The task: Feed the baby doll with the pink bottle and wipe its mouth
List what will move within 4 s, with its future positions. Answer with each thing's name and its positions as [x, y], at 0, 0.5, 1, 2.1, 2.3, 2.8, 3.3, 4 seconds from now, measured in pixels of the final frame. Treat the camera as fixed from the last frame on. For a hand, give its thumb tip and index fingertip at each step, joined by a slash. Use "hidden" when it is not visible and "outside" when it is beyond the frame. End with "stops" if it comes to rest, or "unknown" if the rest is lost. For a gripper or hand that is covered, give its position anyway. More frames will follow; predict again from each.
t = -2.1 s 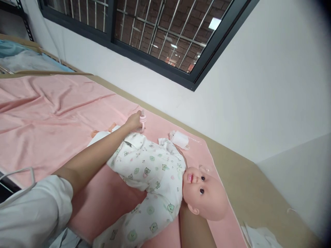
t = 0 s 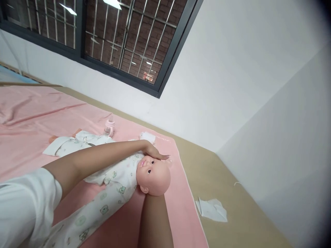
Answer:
white wipe: [148, 138] [148, 138] [148, 138] [148, 138] [148, 138] [149, 138] [159, 142] [166, 156]
right hand: [153, 190]/[148, 190] [163, 179]/[146, 194] [176, 152]/[173, 148] [170, 153]/[167, 151] [169, 153]/[166, 151] [166, 153]/[164, 150] [169, 149]/[167, 146] [164, 144]/[161, 134]

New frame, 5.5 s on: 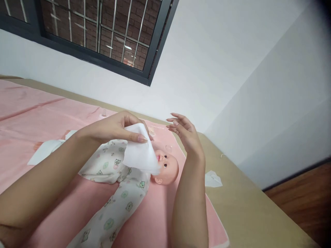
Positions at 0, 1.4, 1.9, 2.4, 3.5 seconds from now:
white wipe: [141, 150] [150, 165] [152, 159] [153, 159] [152, 167]
left hand: [147, 140]/[145, 142] [152, 155]/[150, 157] [151, 152]/[154, 153] [148, 151]/[159, 153] [152, 162]/[155, 162]
right hand: [175, 122]/[172, 114] [163, 143]/[162, 141] [163, 146]/[162, 141] [163, 146]/[162, 142] unknown

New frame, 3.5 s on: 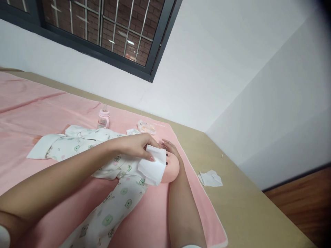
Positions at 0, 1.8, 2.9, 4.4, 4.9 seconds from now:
white wipe: [153, 165] [153, 154] [155, 154] [146, 119] [147, 126]
left hand: [153, 159]/[156, 159] [149, 146]/[155, 151] [150, 146]/[159, 152] [105, 90]/[105, 87] [104, 106]/[97, 101]

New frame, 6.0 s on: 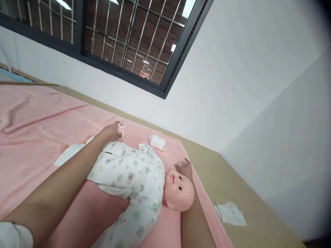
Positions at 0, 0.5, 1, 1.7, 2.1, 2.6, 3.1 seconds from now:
pink baby bottle: [121, 130] [123, 129] [153, 141] [158, 148] [157, 146] [154, 144] [153, 141]
clear bottle cap: [183, 165] [187, 166] [202, 153] [182, 157] [178, 154] [169, 153] [167, 151]

